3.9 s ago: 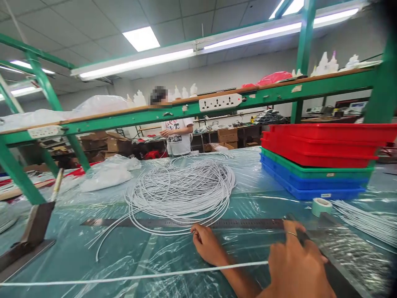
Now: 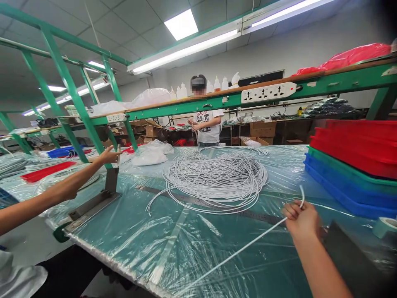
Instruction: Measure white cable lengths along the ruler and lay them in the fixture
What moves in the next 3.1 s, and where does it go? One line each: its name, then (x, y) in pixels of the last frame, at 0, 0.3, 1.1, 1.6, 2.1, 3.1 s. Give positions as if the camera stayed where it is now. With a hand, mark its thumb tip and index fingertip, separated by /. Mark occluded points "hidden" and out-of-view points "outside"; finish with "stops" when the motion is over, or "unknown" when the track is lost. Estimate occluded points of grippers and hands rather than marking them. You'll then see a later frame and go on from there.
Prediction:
white cable length: hidden hidden hidden (103, 217) (183, 225) (188, 229)

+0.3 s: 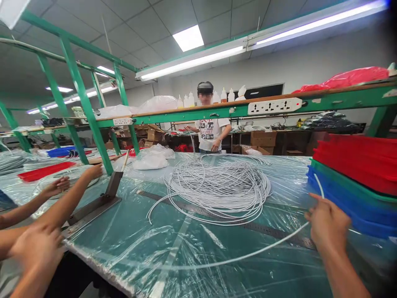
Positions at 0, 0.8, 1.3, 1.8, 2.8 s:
white cable length: hidden hidden (111, 221) (190, 234) (193, 238)

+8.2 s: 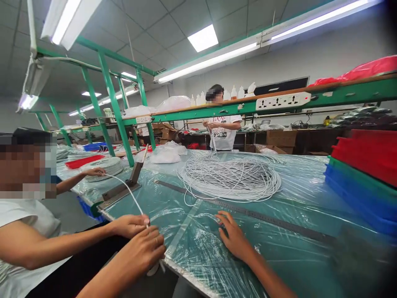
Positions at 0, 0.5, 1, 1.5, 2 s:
white cable length: (132, 195) (140, 201) (223, 228) (227, 231) (221, 227)
left hand: (172, 239)/(176, 217) (218, 254)/(224, 252) (370, 263)/(364, 262) (362, 271)/(362, 266) (367, 273)/(371, 274)

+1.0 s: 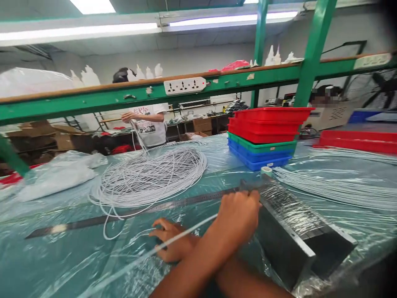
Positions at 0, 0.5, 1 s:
white cable length: (152, 252) (161, 250) (153, 250)

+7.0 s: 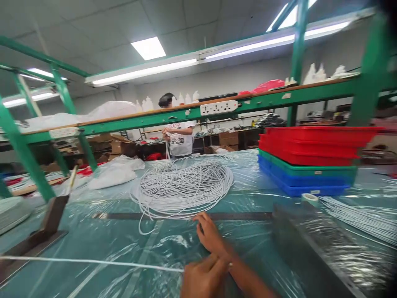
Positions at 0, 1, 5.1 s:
white cable length: (105, 262) (226, 248) (220, 242)
left hand: (217, 264)/(228, 262) (285, 249)/(293, 238) unknown
right hand: (200, 225)/(192, 221) (199, 228)/(192, 220) (203, 210)/(201, 209)

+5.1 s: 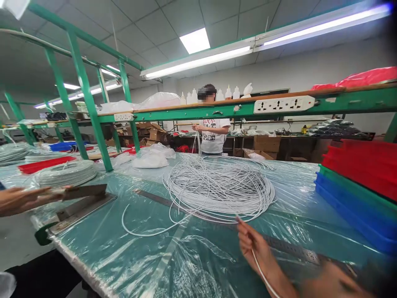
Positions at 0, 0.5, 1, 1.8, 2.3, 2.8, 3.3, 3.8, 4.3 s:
white cable length: (261, 272) (273, 252) hidden hidden hidden hidden hidden hidden hidden
white cable length: hidden hidden hidden hidden hidden (225, 247) (253, 276) (225, 262) (219, 260)
right hand: (241, 223)/(237, 220) (299, 219)/(302, 214) (288, 175)/(287, 172) (226, 240)/(217, 233) (226, 243)/(216, 231) (223, 245)/(217, 234) (225, 245)/(218, 235) stops

